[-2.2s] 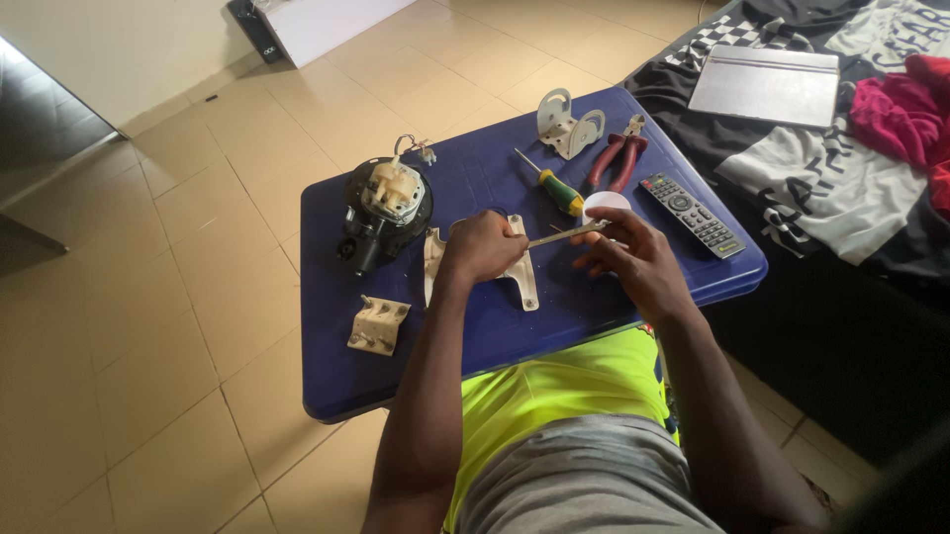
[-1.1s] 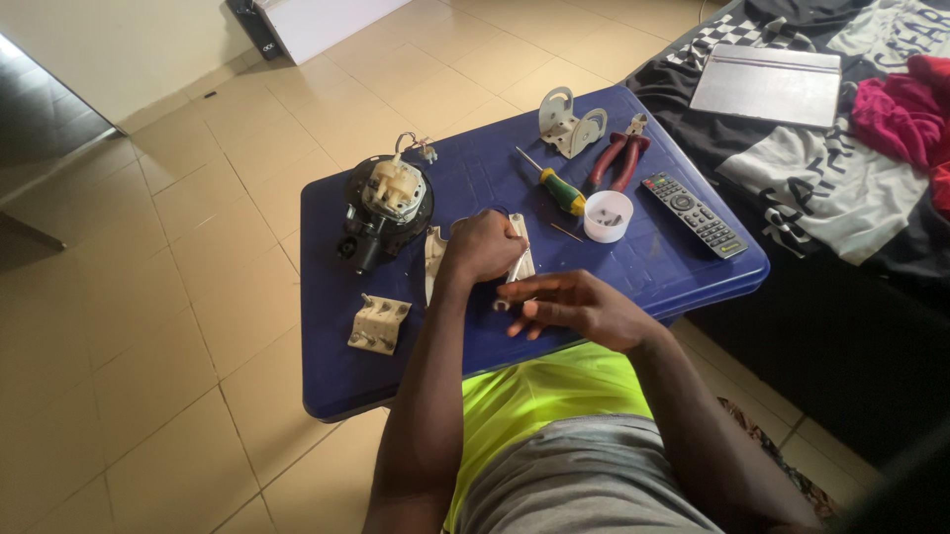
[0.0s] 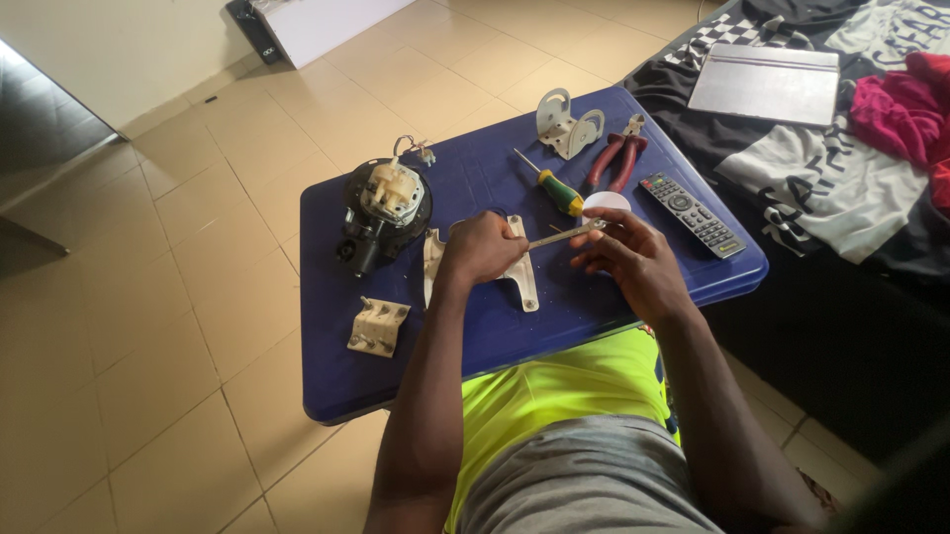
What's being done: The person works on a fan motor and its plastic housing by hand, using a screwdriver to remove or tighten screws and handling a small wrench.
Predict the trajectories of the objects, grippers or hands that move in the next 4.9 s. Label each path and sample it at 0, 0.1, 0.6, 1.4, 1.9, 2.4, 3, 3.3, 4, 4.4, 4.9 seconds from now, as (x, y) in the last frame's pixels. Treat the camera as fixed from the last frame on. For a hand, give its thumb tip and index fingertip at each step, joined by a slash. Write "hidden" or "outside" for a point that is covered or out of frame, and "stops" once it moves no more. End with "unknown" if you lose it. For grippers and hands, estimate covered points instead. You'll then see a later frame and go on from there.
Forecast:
small silver wrench: (561, 236) (558, 244) (524, 275) (549, 262) (560, 239) (544, 271) (509, 272) (510, 271) (518, 278) stops
right hand: (593, 237)/(585, 216) (593, 234)/(584, 232) (537, 299)/(526, 301) (567, 264)/(557, 271) (586, 236)/(580, 220) (564, 279)/(556, 290) (514, 329)/(494, 294) (514, 327)/(494, 291) (672, 216)/(685, 199) (598, 237)/(596, 229) (653, 214)/(655, 210)

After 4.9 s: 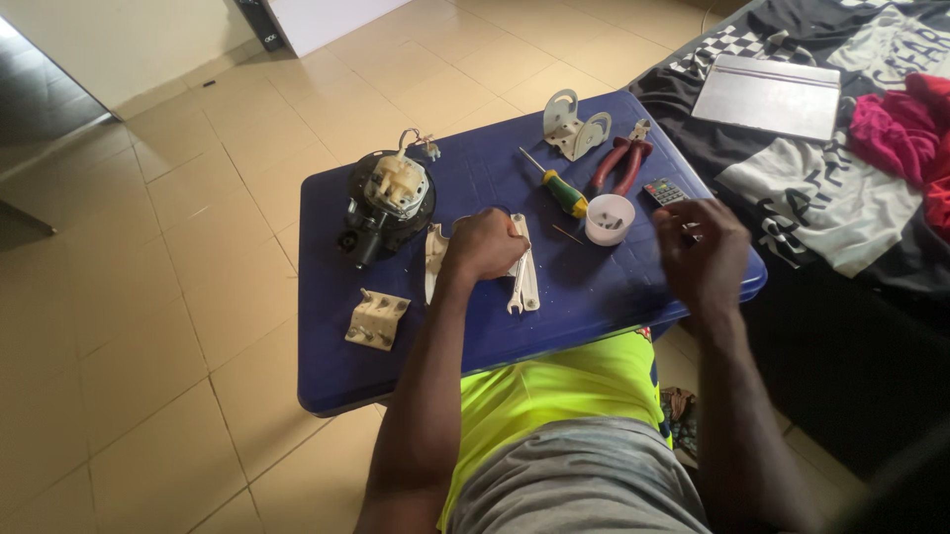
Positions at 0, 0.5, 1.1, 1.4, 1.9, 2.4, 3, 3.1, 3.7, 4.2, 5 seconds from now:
small silver wrench: (520, 277) (520, 277) (520, 277) (520, 277) (520, 277) (520, 277) (520, 277) (520, 277) (520, 277) (517, 271) (568, 240)
black remote control: (687, 217) (691, 212) (697, 198) (693, 200) (693, 202) (691, 203) (687, 208) (686, 212) (681, 218) stops
right hand: (660, 217)/(662, 213) (682, 232)/(691, 207) (686, 222)/(701, 195) (684, 225)/(697, 197) (685, 224)/(695, 200) (685, 226)/(694, 200) (679, 225)/(689, 206) (678, 227)/(688, 207) (639, 218)/(634, 218) (518, 299)/(510, 298) (596, 237)/(591, 222)

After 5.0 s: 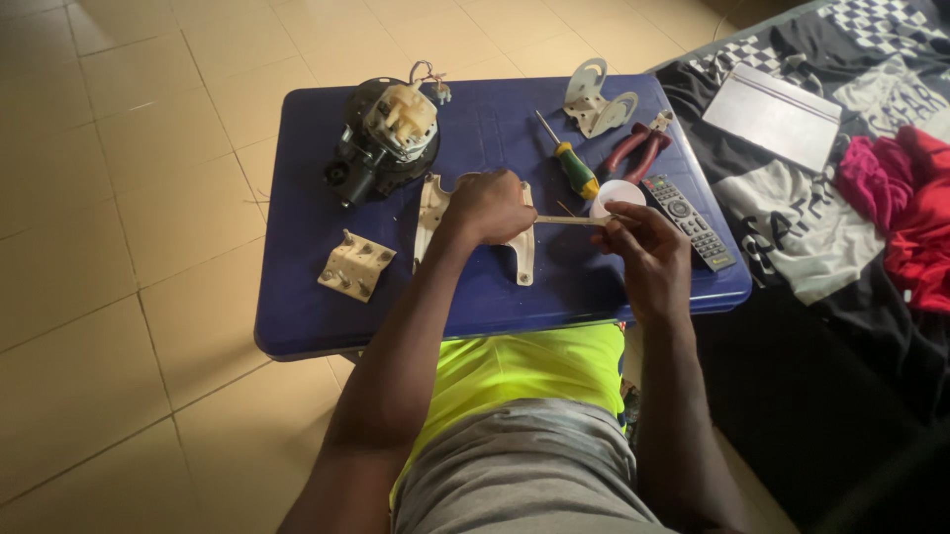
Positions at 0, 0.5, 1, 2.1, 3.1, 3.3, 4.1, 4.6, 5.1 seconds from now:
small silver wrench: (572, 221) (567, 230) (515, 249) (552, 245) (570, 226) (566, 236) (546, 247) (564, 227) (518, 248)
right hand: (612, 223)/(608, 206) (611, 228)/(607, 225) (527, 289)/(512, 269) (593, 254)/(584, 256) (622, 224)/(614, 218) (613, 231)/(604, 235) (578, 246)/(568, 252) (610, 230)/(607, 222) (536, 293)/(519, 272)

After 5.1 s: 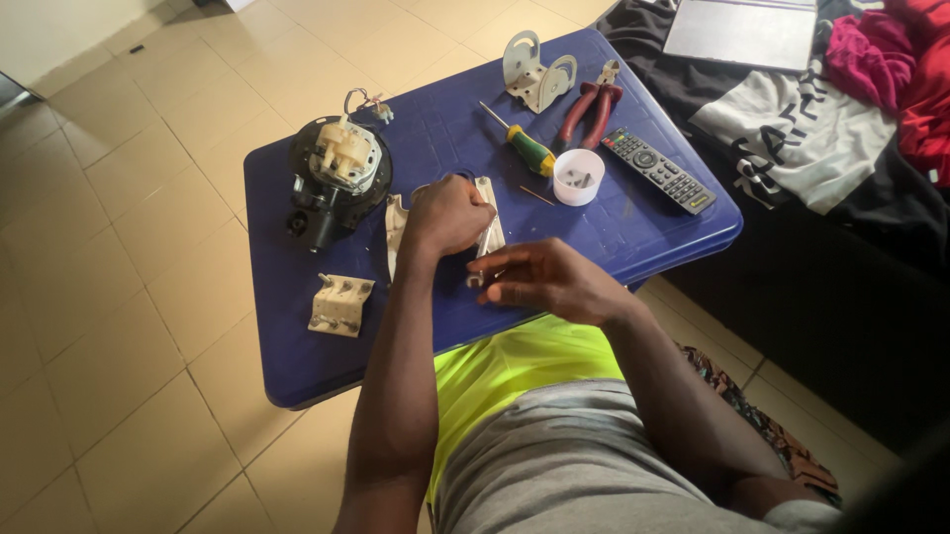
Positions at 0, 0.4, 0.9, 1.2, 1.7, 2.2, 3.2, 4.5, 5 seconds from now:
small silver wrench: (484, 243) (523, 226) (518, 233) (473, 247) (528, 207) (527, 216) (503, 245) (510, 239) (515, 231)
right hand: (491, 292)/(474, 273) (545, 233)/(538, 234) (548, 237)/(537, 243) (486, 287)/(466, 271) (563, 202)/(552, 195) (559, 212)/(555, 197) (526, 272)/(513, 267) (536, 264)/(525, 257) (527, 239)/(522, 243)

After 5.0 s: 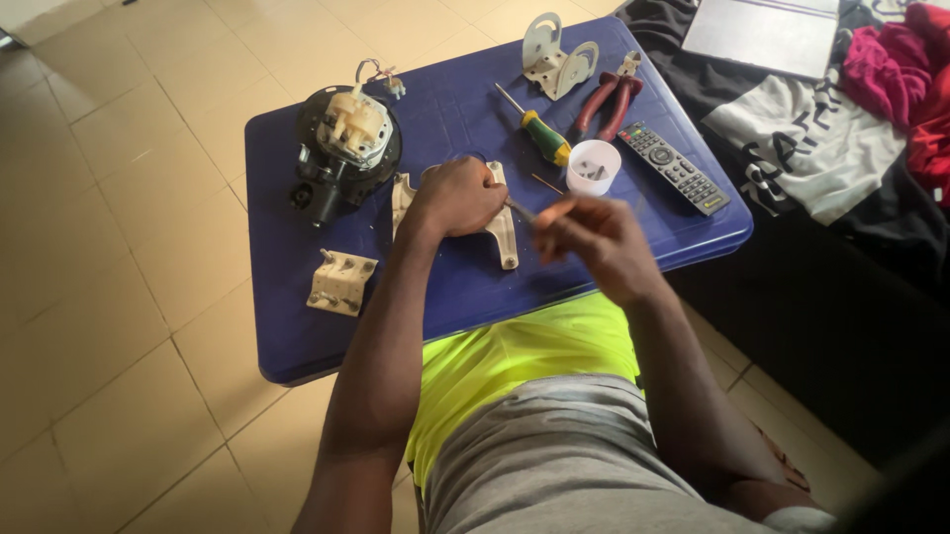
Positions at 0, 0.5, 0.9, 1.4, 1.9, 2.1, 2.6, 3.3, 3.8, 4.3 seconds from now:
small silver wrench: (531, 218) (543, 206) (492, 230) (545, 198) (522, 222) (494, 227) (544, 197) (515, 229) (532, 214) (537, 214)
right hand: (544, 226)/(537, 230) (577, 198)/(571, 198) (499, 259)/(487, 258) (577, 192)/(570, 191) (548, 235)/(537, 240) (504, 268)/(484, 257) (582, 194)/(572, 187) (536, 240)/(523, 248) (550, 218)/(544, 224) (567, 210)/(561, 216)

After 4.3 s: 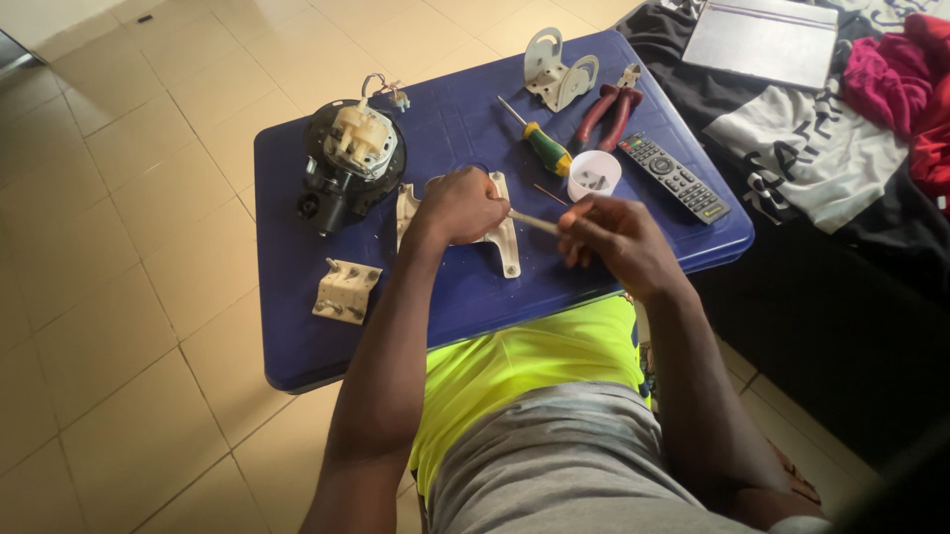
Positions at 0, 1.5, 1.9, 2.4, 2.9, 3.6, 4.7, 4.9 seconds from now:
small silver wrench: (539, 224) (505, 240) (516, 233) (545, 209) (502, 239) (547, 207) stops
right hand: (568, 220)/(562, 226) (518, 256)/(503, 260) (540, 244)/(520, 245) (576, 203)/(566, 195) (510, 266)/(496, 264) (582, 201)/(574, 197) (577, 203)/(571, 203) (577, 207)/(570, 204)

